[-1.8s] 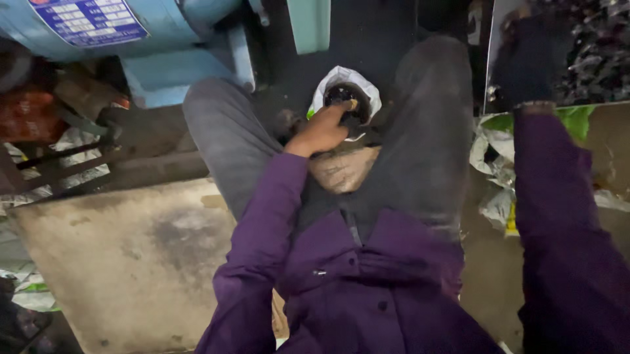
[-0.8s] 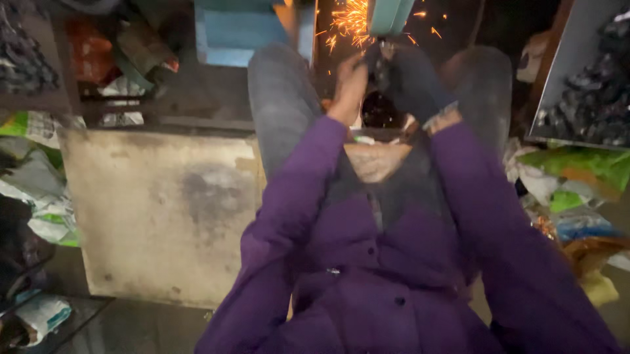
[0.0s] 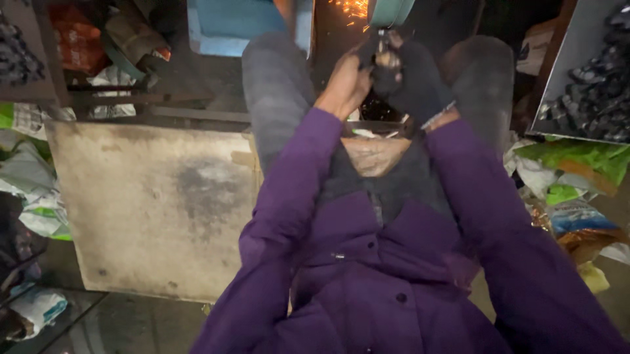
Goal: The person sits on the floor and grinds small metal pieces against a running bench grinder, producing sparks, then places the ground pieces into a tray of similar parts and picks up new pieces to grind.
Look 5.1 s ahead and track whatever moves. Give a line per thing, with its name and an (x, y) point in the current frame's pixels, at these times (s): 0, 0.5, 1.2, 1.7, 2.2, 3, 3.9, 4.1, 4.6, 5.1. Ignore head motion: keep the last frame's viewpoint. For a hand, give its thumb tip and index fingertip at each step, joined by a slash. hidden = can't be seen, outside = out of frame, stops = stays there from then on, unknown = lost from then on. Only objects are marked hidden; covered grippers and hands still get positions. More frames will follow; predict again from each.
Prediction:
small metal piece: (383, 39) (380, 60) (382, 59) (383, 59) (413, 67) hidden hidden hidden hidden hidden
small metal piece: hidden hidden hidden hidden hidden hidden (386, 40) (387, 41) (383, 37) (375, 68)
left hand: (376, 49)/(394, 39) (369, 59)/(375, 40) (370, 58)/(379, 48) (364, 61)/(375, 45) (374, 107)/(398, 92) (374, 96)/(385, 72) (371, 65)/(380, 52) (368, 71)/(373, 40) (367, 49)/(386, 39) (360, 67)/(367, 44)
right hand: (393, 39)/(386, 47) (394, 58)/(384, 58) (380, 62)/(377, 65) (383, 68)/(390, 60) (475, 63)/(481, 55) outside (388, 52)/(381, 47) (389, 61)/(389, 45) (393, 36)/(389, 44) (386, 67)/(381, 66)

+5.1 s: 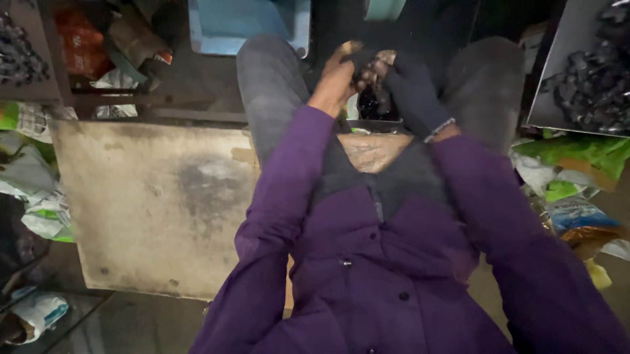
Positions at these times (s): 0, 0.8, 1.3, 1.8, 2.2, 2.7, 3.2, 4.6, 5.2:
small metal piece: hidden hidden hidden hidden hidden (375, 74) (384, 40) (397, 30) (392, 38)
left hand: (358, 65)/(365, 43) (372, 52)/(380, 44) (356, 64)/(367, 46) (391, 123)/(417, 107) (397, 117)/(417, 92) (364, 67)/(365, 46) (363, 72)/(372, 49) (387, 62)/(393, 34) (372, 45)/(378, 42)
right hand: (383, 64)/(378, 62) (374, 59)/(377, 63) (381, 63)/(385, 56) (493, 50)/(506, 44) (555, 46)/(555, 41) (380, 78)/(374, 83) (385, 50)/(379, 52) (412, 26)/(400, 36) (372, 54)/(368, 68)

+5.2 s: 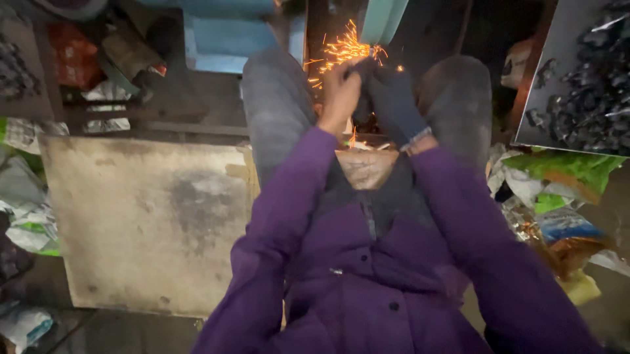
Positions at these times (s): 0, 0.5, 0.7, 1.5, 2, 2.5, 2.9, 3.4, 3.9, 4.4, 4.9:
small metal piece: (384, 58) (380, 64) (395, 44) hidden hidden hidden hidden hidden hidden hidden hidden
small metal piece: hidden hidden hidden hidden (374, 55) (375, 64) (372, 54) (370, 73) (379, 69) (373, 55) (393, 44)
left hand: (365, 64)/(370, 61) (359, 78)/(369, 61) (373, 84)/(381, 56) (356, 90)/(362, 68) (355, 81)/(364, 63) (363, 70)/(371, 61) (365, 65)/(382, 51) (355, 79)/(363, 59) (362, 91)/(368, 58) (357, 66)/(370, 61) (369, 75)/(377, 52)
right hand: (364, 73)/(361, 86) (386, 62)/(386, 58) (409, 34)/(397, 36) (377, 89)/(388, 55) (374, 64)/(371, 72) (371, 86)/(373, 85) (372, 74)/(368, 70) (382, 71)/(373, 75) (372, 87)/(371, 82) (360, 79)/(359, 78) (403, 32)/(393, 43)

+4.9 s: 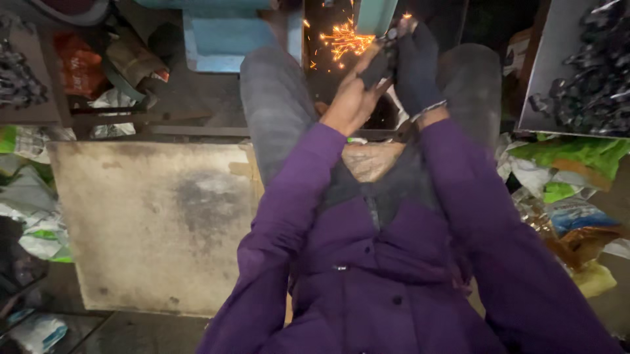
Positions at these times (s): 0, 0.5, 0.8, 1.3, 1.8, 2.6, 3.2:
small metal piece: (540, 102) (470, 88) (429, 79) (364, 66) (371, 51) (371, 56) (382, 42)
left hand: (369, 69)/(375, 45) (398, 157)/(423, 134) (384, 99)/(393, 72) (348, 85)/(353, 59) (355, 85)/(359, 54) (357, 68)/(364, 56) (367, 67)/(375, 44)
right hand: (400, 22)/(391, 35) (539, 106)/(549, 87) (475, 35)/(485, 31) (372, 78)/(367, 83) (373, 68)/(375, 52) (379, 70)/(378, 63) (399, 44)/(389, 49)

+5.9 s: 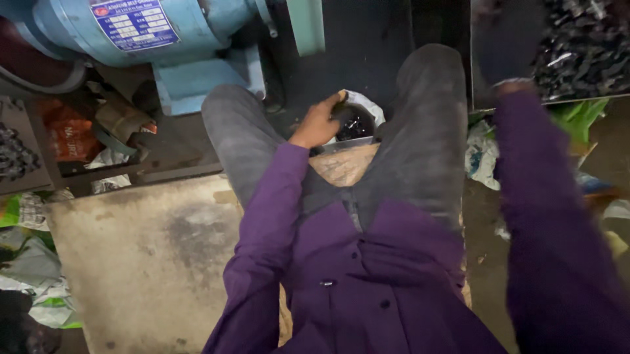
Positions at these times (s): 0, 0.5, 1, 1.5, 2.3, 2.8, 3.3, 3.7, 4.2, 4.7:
small metal piece: hidden (321, 91) (328, 68) (328, 70) (327, 83) (334, 75) (327, 68) (334, 63) hidden hidden
left hand: (339, 115)/(346, 88) (313, 92)/(313, 80) (324, 85)/(329, 81) (319, 79)/(329, 72) (312, 92)/(308, 73) (326, 102)/(329, 70) (321, 76)/(330, 68) (325, 91)/(327, 62) (351, 151)/(379, 130) (354, 133)/(367, 107)
right hand: (482, 6)/outside (326, 100)/(320, 106) (332, 75)/(326, 78) (335, 79)/(330, 85) (330, 81)/(326, 82) (336, 90)/(334, 85) (324, 86)/(320, 86) (335, 53)/(331, 57) (482, 24)/(489, 10) (492, 38)/(494, 12)

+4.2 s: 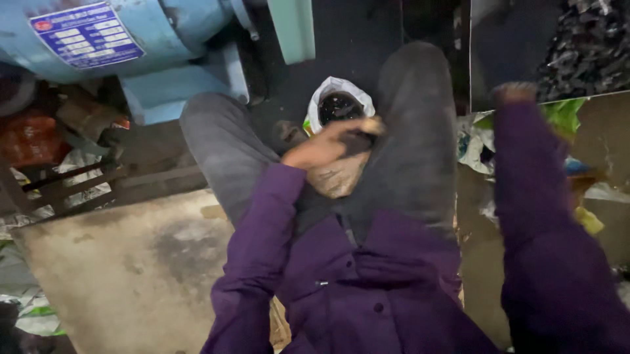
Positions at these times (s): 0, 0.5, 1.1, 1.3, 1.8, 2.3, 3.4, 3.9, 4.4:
small metal piece: hidden hidden (318, 81) (320, 102) (314, 65) (314, 68) (325, 54) (321, 66) (318, 77)
left hand: (343, 155)/(372, 132) (346, 133)/(359, 106) (302, 93)/(301, 74) (300, 98)/(297, 76) (308, 96)/(310, 73) (307, 82)/(323, 68) (320, 89)/(317, 62) (308, 82)/(314, 67) (304, 87)/(305, 64)
right hand: (482, 19)/(489, 3) (489, 32)/(493, 2) (325, 80)/(325, 64) (323, 106)/(317, 109) (322, 79)/(317, 82) (325, 74)/(322, 85) (337, 57)/(330, 63) (311, 89)/(311, 88) (322, 74)/(322, 68)

